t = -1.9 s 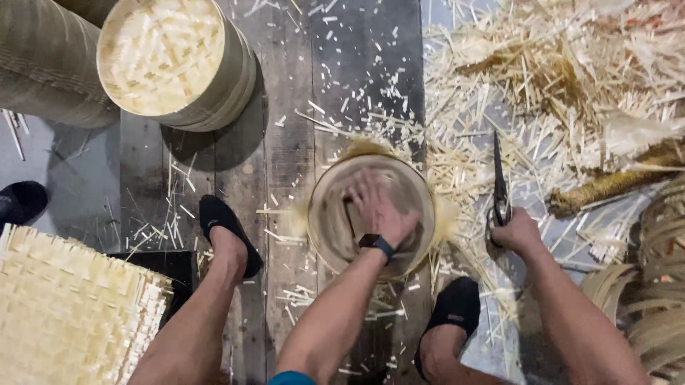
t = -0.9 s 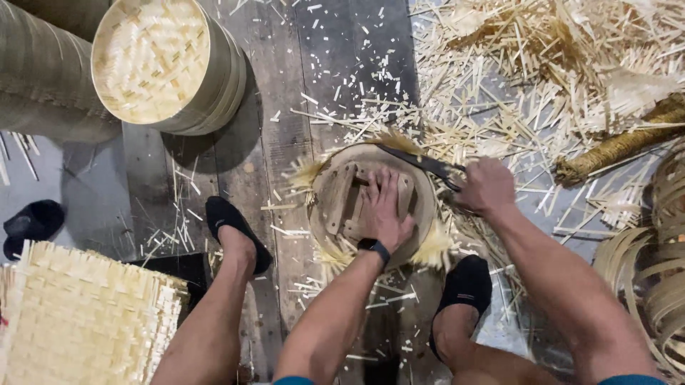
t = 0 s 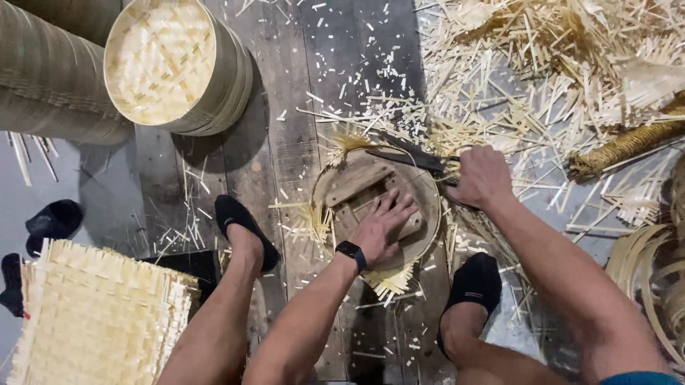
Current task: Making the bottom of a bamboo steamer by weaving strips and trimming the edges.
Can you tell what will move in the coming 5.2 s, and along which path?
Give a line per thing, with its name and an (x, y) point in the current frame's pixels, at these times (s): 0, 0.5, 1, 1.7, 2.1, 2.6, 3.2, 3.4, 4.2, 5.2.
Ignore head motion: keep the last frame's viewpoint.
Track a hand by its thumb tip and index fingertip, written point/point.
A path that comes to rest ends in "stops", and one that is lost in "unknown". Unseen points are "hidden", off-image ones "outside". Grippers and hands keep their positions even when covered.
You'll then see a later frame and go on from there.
large black scissors: (430, 163) (431, 160) (431, 161) (456, 176) (428, 163) (441, 168) (452, 165) (444, 165) (440, 165) (447, 170)
left hand: (396, 246)/(417, 205) (418, 230)/(389, 190) (405, 247)/(395, 201) (410, 237)/(380, 198) (417, 199)/(357, 176) (413, 228)/(377, 178) (402, 247)/(395, 189) (400, 247)/(398, 193) (412, 227)/(373, 186) (381, 262)/(388, 208)
right hand: (445, 186)/(478, 174) (458, 184)/(479, 165) (455, 185)/(479, 166) (477, 190)/(495, 192) (454, 185)/(477, 173) (463, 178)/(484, 173) (479, 181)/(492, 177) (466, 184)/(488, 173) (466, 175)/(484, 177) (479, 190)/(487, 180)

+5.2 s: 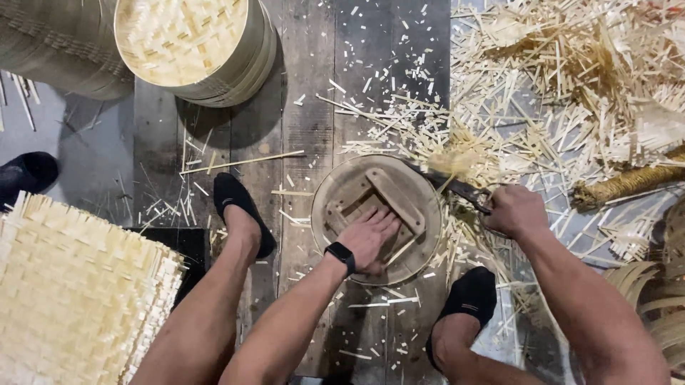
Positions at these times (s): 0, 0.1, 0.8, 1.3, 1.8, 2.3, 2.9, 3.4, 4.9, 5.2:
large black scissors: (458, 188) (457, 188) (455, 187) (532, 159) (556, 181) stops
round wooden mold with handle frame: (376, 219) (376, 219) (375, 221) (379, 226) (385, 235) (386, 232) (398, 217) (396, 210) (473, 219) (429, 191)
round woven bamboo steamer tray: (376, 219) (376, 219) (375, 221) (379, 226) (385, 235) (386, 232) (398, 217) (396, 210) (327, 141) (342, 147)
left hand: (382, 269)/(396, 217) (382, 270)/(397, 219) (365, 268)/(395, 230) (393, 244)/(388, 234) (439, 185)/(423, 177) (416, 160)/(395, 167) (346, 178)/(337, 179) (336, 210)/(335, 210) (263, 150)/(266, 165) (255, 116)/(269, 141)
right hand: (485, 213)/(493, 204) (481, 214)/(498, 204) (477, 210)/(495, 198) (521, 192)/(539, 195) (445, 230)/(451, 225) (448, 232)/(450, 233) (464, 219)/(466, 213) (459, 226)/(460, 226) (528, 190)/(491, 170) (474, 192)/(448, 189)

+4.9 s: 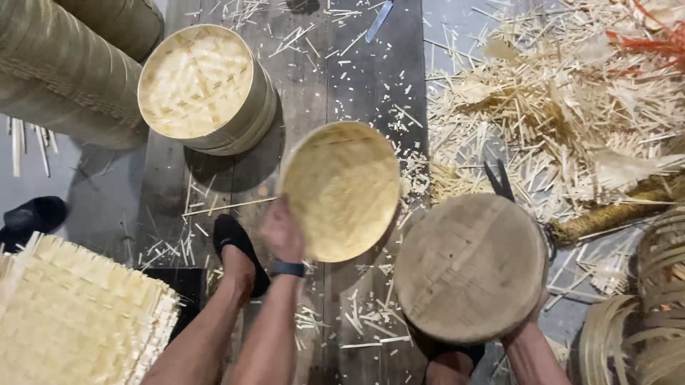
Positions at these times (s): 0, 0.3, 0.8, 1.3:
round wooden mold with handle frame: (471, 267) (431, 242) hidden hidden
round woven bamboo steamer tray: (340, 191) (353, 198) (395, 233) (398, 223)
left hand: (285, 195)/(285, 209) (283, 166)/(290, 188) (399, 221)/(386, 206) (393, 301)/(406, 277)
right hand: (518, 241)/(485, 224) (472, 245)/(449, 242) (451, 305)/(438, 298) (452, 310)/(452, 301)

